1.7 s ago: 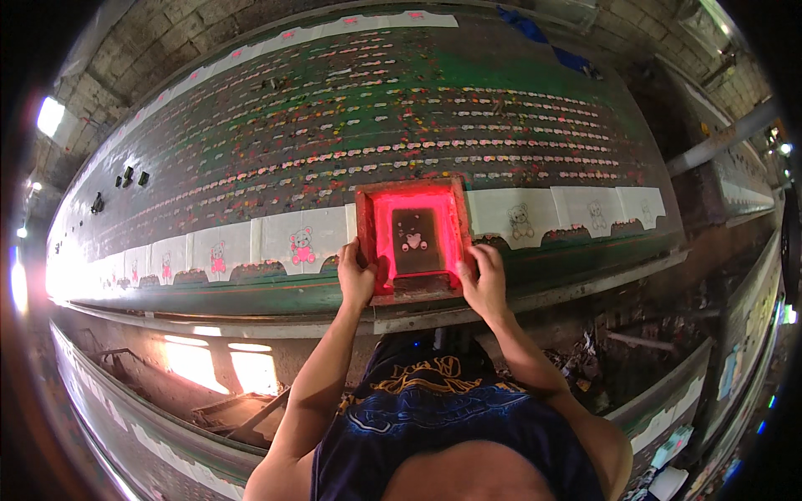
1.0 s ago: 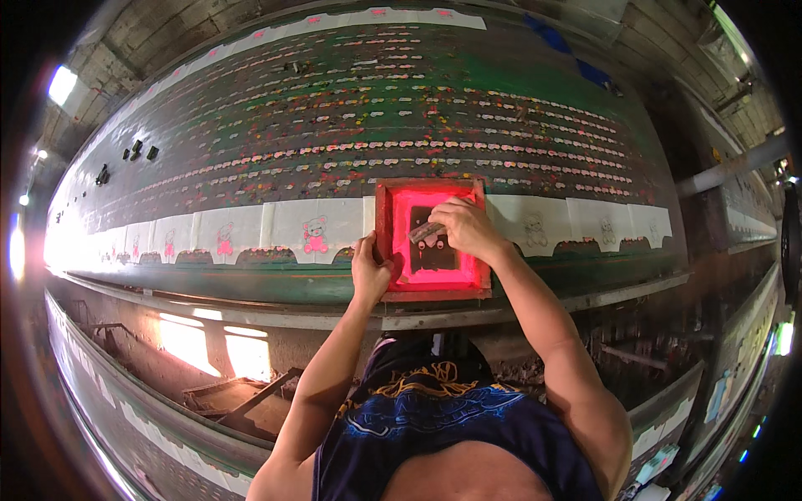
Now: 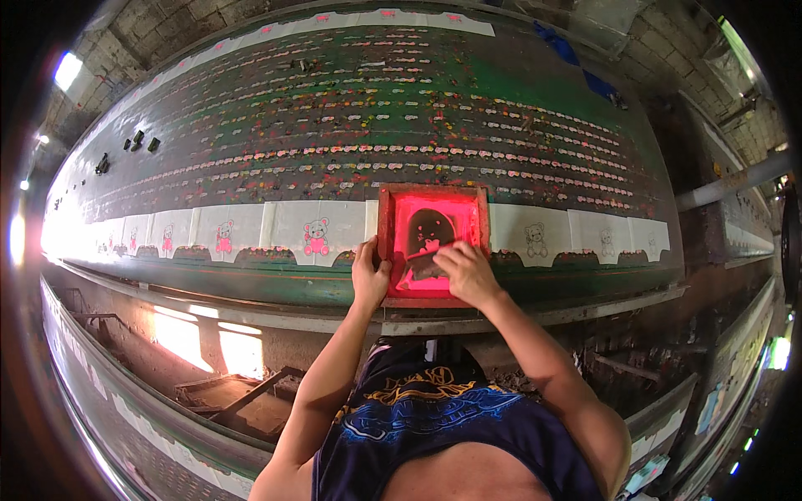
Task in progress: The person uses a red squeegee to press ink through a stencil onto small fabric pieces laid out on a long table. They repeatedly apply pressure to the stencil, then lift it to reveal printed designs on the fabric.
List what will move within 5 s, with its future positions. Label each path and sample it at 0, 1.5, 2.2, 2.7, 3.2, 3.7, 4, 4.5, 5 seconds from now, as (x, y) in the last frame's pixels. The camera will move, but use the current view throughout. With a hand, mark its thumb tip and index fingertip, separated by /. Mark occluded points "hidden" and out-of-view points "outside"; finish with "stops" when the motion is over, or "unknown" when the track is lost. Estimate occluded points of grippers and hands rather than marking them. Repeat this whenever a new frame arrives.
wooden screen-printing frame with pink ink: (434, 243) (433, 242) (523, 243) stops
small wooden squeegee: (425, 264) (434, 287) (525, 282) (538, 284) (530, 263) (529, 248) (530, 208) (529, 275) (532, 285)
left hand: (384, 263)/(375, 237) (387, 264)/(375, 236) (481, 260)/(475, 232) stops
right hand: (449, 266)/(439, 260) (472, 274)/(488, 260) (561, 265)/(564, 261) (549, 294)/(557, 274) (539, 270)/(540, 260) (539, 256)/(538, 247) (542, 216)/(537, 206) (543, 283)/(539, 272) (541, 298)/(542, 281)

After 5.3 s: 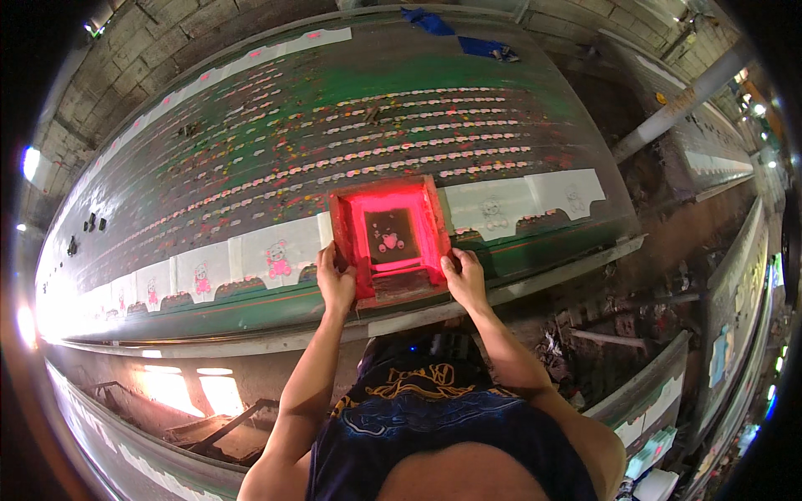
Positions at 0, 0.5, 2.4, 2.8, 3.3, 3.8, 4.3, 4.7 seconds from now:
wooden screen-printing frame with pink ink: (391, 239) (481, 221) (485, 224) (485, 218) (556, 203) stops
small wooden squeegee: (401, 283) (491, 261) (500, 260) (497, 259) (568, 239) (572, 239) (574, 233) (558, 178)
left hand: (350, 269)/(337, 243) (442, 248)/(427, 222) (451, 251)/(434, 228) (447, 248)/(432, 224) (529, 228)/(517, 204) stops
right hand: (444, 258)/(455, 247) (527, 237)/(532, 230) (512, 264)/(509, 250) (531, 237)/(536, 230) (593, 217)/(591, 216) (596, 221)/(595, 215) (582, 237)/(579, 227) (563, 179)/(561, 175)

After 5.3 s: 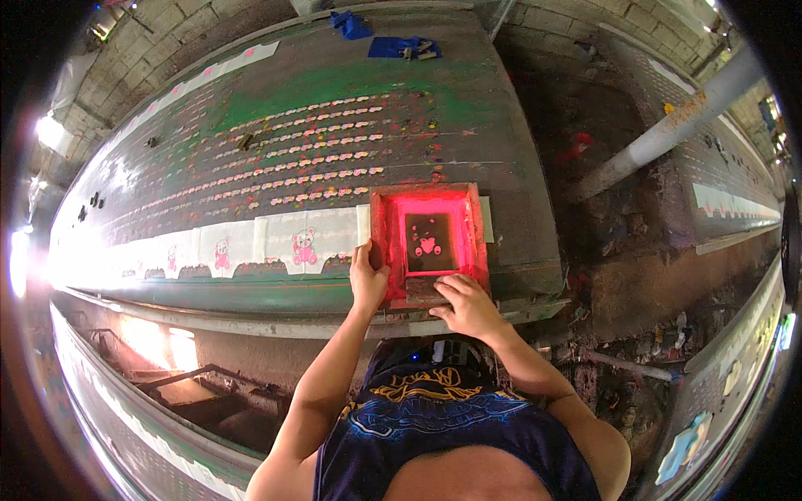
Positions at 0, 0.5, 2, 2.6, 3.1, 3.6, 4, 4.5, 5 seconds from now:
wooden screen-printing frame with pink ink: (429, 244) (426, 237) (550, 480) (591, 467) (540, 493) (538, 492) (533, 486) stops
small wooden squeegee: (430, 289) (433, 285) (514, 481) (589, 451) (545, 475) (543, 474) (550, 479) (550, 481) outside
left hand: (383, 267)/(369, 241) (381, 264)/(369, 233) (556, 432)/(582, 433) (622, 421)/(630, 433) (575, 461)/(578, 472) (572, 459)/(576, 472) stops
right hand: (437, 305)/(438, 285) (479, 265)/(493, 258) outside (562, 479)/(545, 485) (514, 494)/outside (514, 494)/(490, 500) (541, 472)/(545, 485) (535, 479)/(542, 486) outside

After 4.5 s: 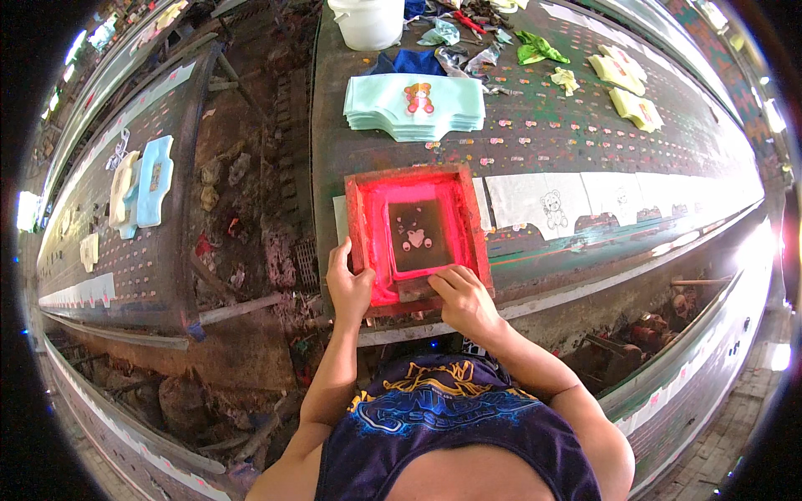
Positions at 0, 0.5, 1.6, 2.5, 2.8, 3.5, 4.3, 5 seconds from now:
wooden screen-printing frame with pink ink: (417, 238) (420, 238) (505, 217) (543, 218) (547, 218) (539, 217) (540, 219) (546, 217)
small wooden squeegee: (424, 287) (412, 190) (519, 270) (556, 264) (561, 263) (559, 255) (541, 181) (550, 263)
left hand: (364, 268)/(349, 239) (368, 266)/(351, 237) (449, 248)/(434, 213) (496, 244)/(482, 217) (496, 243)/(482, 217) (501, 241)/(487, 215) (503, 244)/(490, 217) (497, 242)/(484, 214)
right hand: (445, 296)/(435, 281) (432, 194)/(422, 184) (563, 240)/(561, 235) (591, 238)/(587, 235) (594, 238)/(600, 227) (578, 263)/(571, 249) (557, 188)/(552, 177) (593, 241)/(597, 230)

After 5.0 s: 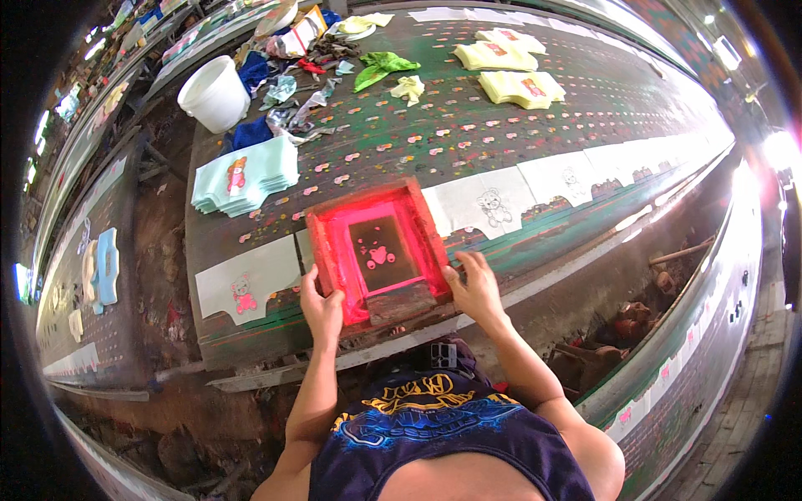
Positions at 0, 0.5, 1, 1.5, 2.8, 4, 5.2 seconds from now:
wooden screen-printing frame with pink ink: (380, 254) (464, 225) (489, 219) (486, 219) (486, 222) (564, 196) (559, 197)
small wooden squeegee: (400, 303) (485, 273) (507, 262) (509, 252) (520, 259) (579, 234) (590, 226)
left hand: (334, 291)/(317, 265) (419, 262)/(399, 236) (445, 253)/(427, 228) (447, 251)/(430, 231) (450, 255)/(430, 232) (532, 225)/(514, 205) (535, 222)/(521, 202)
right hand: (445, 269)/(457, 252) (523, 246)/(528, 231) (543, 238)/(544, 226) (528, 257)/(517, 243) (538, 258)/(533, 236) (607, 201)/(601, 198) (604, 226)/(597, 216)

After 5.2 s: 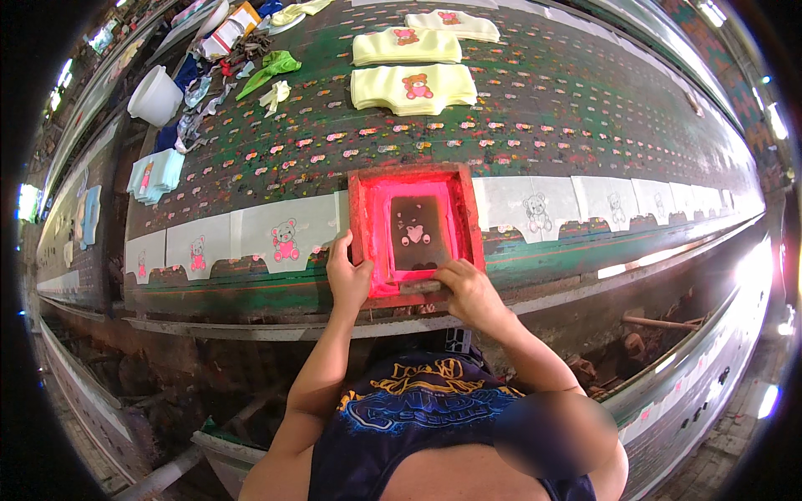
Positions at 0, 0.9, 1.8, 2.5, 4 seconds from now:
wooden screen-printing frame with pink ink: (415, 234) (418, 233) (474, 222) (527, 222) (525, 225)
small wooden squeegee: (426, 287) (419, 270) (482, 277) (534, 271) (537, 249)
left hand: (363, 259)/(350, 232) (367, 260)/(352, 233) (422, 252)/(407, 219) (476, 249)/(463, 222) (484, 250)/(472, 224)
right hand: (452, 293)/(438, 278) (445, 278)/(431, 262) (529, 255)/(534, 247) (574, 251)/(580, 238) (553, 250)/(546, 237)

